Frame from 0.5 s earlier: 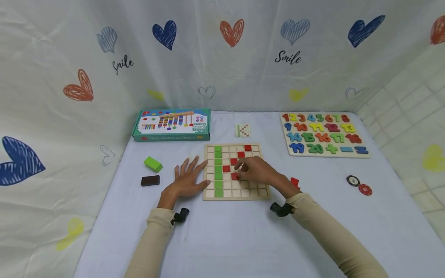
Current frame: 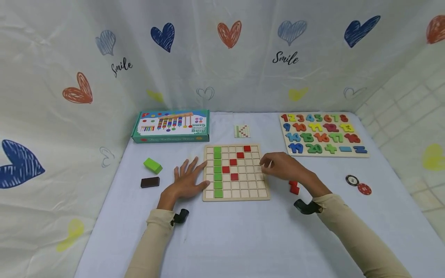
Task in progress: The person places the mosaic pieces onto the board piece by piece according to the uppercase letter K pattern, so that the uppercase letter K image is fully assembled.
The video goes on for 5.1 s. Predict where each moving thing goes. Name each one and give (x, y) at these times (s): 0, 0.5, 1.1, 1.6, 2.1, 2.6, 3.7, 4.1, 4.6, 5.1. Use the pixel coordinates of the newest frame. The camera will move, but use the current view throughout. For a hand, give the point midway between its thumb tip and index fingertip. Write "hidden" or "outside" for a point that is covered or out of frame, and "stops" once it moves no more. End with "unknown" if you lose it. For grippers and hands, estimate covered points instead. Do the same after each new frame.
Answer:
red square mosaic tile: (293, 183) (293, 183) (294, 182) (294, 183) (295, 181) (285, 175) (244, 184) stops
right hand: (268, 170) (303, 187) (301, 188) (302, 188) (304, 184) (294, 177) (250, 184) (250, 186) (247, 187) (252, 182)

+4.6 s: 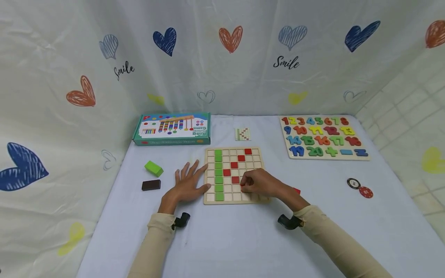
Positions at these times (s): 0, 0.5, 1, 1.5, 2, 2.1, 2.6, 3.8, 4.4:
red square mosaic tile: (297, 192) (297, 192) (297, 192) (295, 192) (295, 191) (295, 191) (295, 190) (255, 194) hidden
right hand: (248, 190) (253, 185) (280, 181) (301, 193) (301, 194) (301, 194) (301, 192) (261, 194) unknown

